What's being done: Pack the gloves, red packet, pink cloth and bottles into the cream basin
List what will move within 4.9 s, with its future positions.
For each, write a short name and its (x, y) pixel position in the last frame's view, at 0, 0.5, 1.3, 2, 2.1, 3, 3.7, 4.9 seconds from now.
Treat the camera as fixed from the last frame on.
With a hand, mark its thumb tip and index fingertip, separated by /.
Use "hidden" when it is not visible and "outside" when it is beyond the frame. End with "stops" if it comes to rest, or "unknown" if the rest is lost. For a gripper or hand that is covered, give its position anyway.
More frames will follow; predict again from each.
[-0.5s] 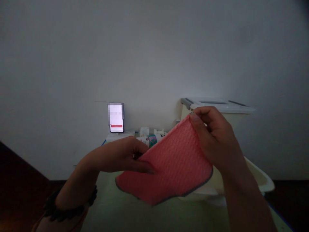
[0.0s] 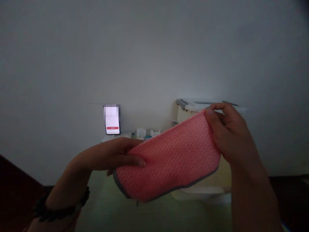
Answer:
pink cloth with dark trim: (169, 157) (171, 160) (160, 177) (155, 179) (156, 179) (153, 180) (118, 199) (130, 203)
right hand: (205, 110)/(205, 113) (185, 118)/(184, 119) (158, 138)/(158, 142) (150, 145)/(154, 152) (149, 145)/(154, 152) (145, 147)/(146, 153) (128, 176)/(132, 168) (149, 219)/(146, 223)

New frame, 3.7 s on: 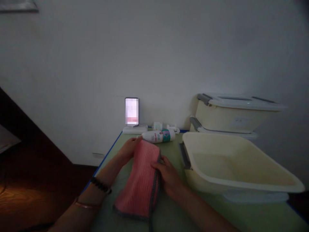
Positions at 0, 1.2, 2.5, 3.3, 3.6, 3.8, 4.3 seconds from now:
pink cloth with dark trim: (141, 179) (150, 185) (152, 193) (154, 189) (154, 187) (154, 188) (154, 185)
left hand: (143, 137)/(143, 142) (157, 167)/(159, 155) (152, 151)/(153, 152) (151, 147)/(151, 147) (150, 146)/(151, 144) (149, 146)/(152, 144) (159, 168)/(159, 153)
right hand: (150, 162)/(152, 156) (168, 201)/(166, 204) (176, 212)/(178, 212) (183, 210)/(184, 216) (185, 204)/(187, 210) (182, 202)/(179, 204) (168, 207)/(161, 205)

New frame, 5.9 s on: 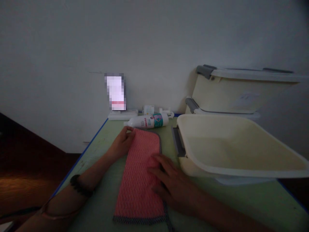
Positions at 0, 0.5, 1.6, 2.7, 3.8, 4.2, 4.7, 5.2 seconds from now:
pink cloth with dark trim: (141, 176) (141, 173) (142, 160) (140, 162) (138, 170) (140, 175) stops
left hand: (136, 132)/(136, 134) (138, 135)/(139, 130) (138, 150)/(143, 133) (135, 155)/(139, 149) (140, 145)/(142, 133) (142, 148)/(148, 141) (142, 153)/(144, 138) (130, 158)/(127, 154)
right hand: (153, 187)/(148, 168) (151, 152)/(161, 134) (154, 149)/(160, 135) (154, 152)/(151, 143) (146, 170)/(146, 152) (151, 166)/(149, 154) (149, 203)/(151, 164) (151, 173)/(154, 154)

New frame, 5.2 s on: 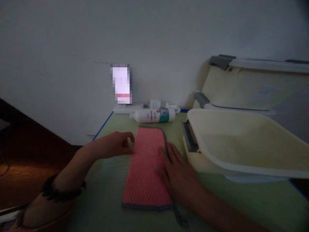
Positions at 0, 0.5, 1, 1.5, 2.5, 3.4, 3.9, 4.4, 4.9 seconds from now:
pink cloth with dark trim: (147, 168) (146, 169) (145, 161) (148, 153) (140, 154) (151, 152) (152, 151) (153, 149) (153, 148)
left hand: (136, 152)/(134, 148) (139, 157)/(145, 136) (142, 148)/(150, 132) (140, 143)/(144, 127) (140, 137)/(137, 130) (141, 137)/(136, 142) (141, 136)/(138, 141) (144, 136)/(142, 132) (145, 134)/(144, 133)
right hand: (157, 167)/(160, 149) (154, 170)/(158, 150) (159, 159)/(165, 137) (162, 161)/(162, 139) (158, 164)/(155, 148) (160, 165)/(155, 165) (155, 170)/(149, 167) (155, 167)/(151, 166) (154, 167)/(151, 162)

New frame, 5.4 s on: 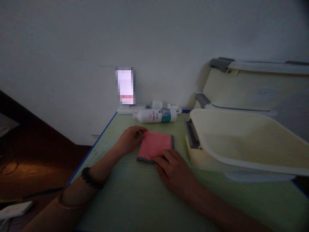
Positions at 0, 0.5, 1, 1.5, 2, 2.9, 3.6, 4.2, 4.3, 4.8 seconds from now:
pink cloth with dark trim: (156, 146) (156, 147) (155, 147) (152, 148) (153, 148) (149, 151) (189, 102) (193, 100) (195, 101) (206, 102)
left hand: (146, 134)/(147, 132) (143, 136)/(148, 133) (145, 132)/(147, 134) (144, 133)/(146, 132) (144, 154)/(151, 140) (145, 141)/(141, 140) (184, 67)/(174, 68) (182, 99)/(180, 91) (183, 98)/(181, 92) (173, 97)/(170, 93)
right hand: (158, 165)/(151, 160) (156, 166)/(152, 164) (157, 164)/(153, 163) (158, 161)/(154, 149) (156, 165)/(158, 147) (155, 165)/(156, 141) (214, 88)/(211, 79) (221, 102)/(205, 94) (222, 101)/(205, 95) (241, 94)/(228, 84)

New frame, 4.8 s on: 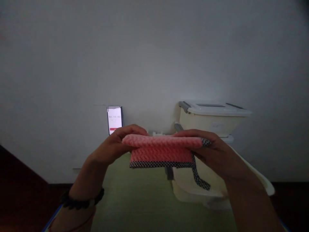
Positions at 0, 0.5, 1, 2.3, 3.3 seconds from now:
pink cloth with dark trim: (164, 148) (165, 152) (166, 143) (170, 145) (181, 139)
left hand: (144, 145)/(143, 140) (134, 146)/(137, 153) (150, 152)/(153, 138) (169, 167)/(168, 157) (172, 165)/(165, 163)
right hand: (183, 143)/(174, 138) (204, 135)/(189, 149) (181, 141)/(180, 126) (181, 130)/(176, 127) (191, 126)/(188, 126)

